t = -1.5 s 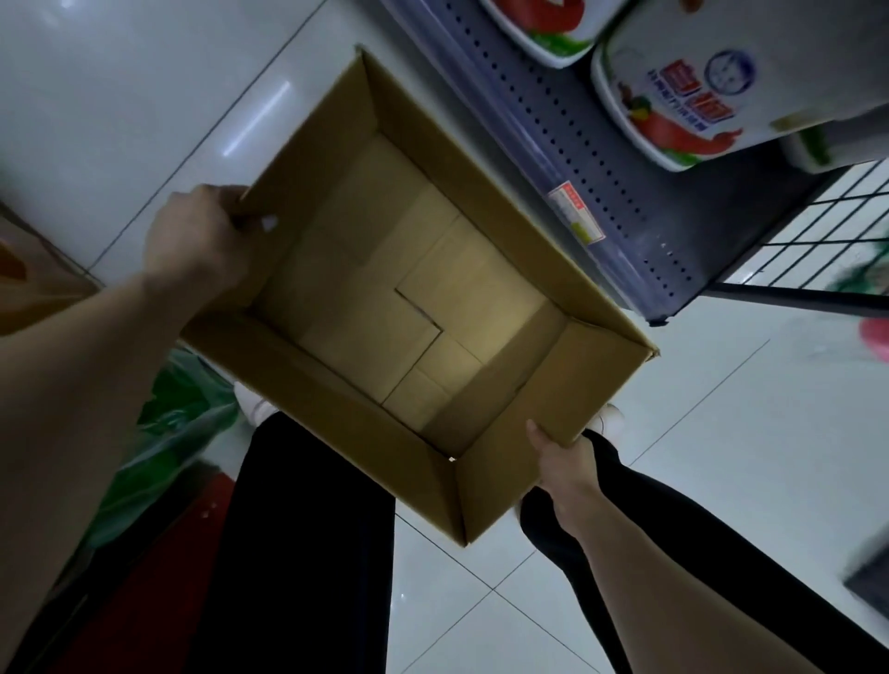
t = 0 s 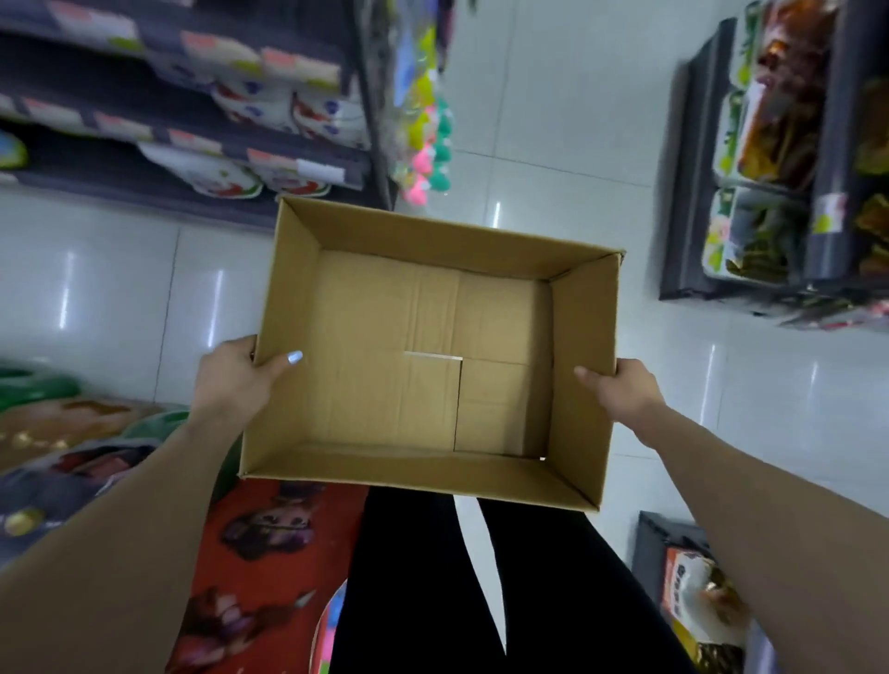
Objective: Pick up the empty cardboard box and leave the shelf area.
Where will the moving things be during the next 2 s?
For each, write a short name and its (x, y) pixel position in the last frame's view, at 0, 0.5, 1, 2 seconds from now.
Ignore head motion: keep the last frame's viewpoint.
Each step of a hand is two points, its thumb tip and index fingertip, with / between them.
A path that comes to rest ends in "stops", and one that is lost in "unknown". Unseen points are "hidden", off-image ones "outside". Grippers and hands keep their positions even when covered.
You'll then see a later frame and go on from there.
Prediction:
empty brown cardboard box: (436, 356) (773, 404) outside outside
left hand: (300, 347)/(284, 349) (661, 313)/(622, 302) outside outside
right hand: (578, 365)/(586, 370) outside/(880, 494) outside outside

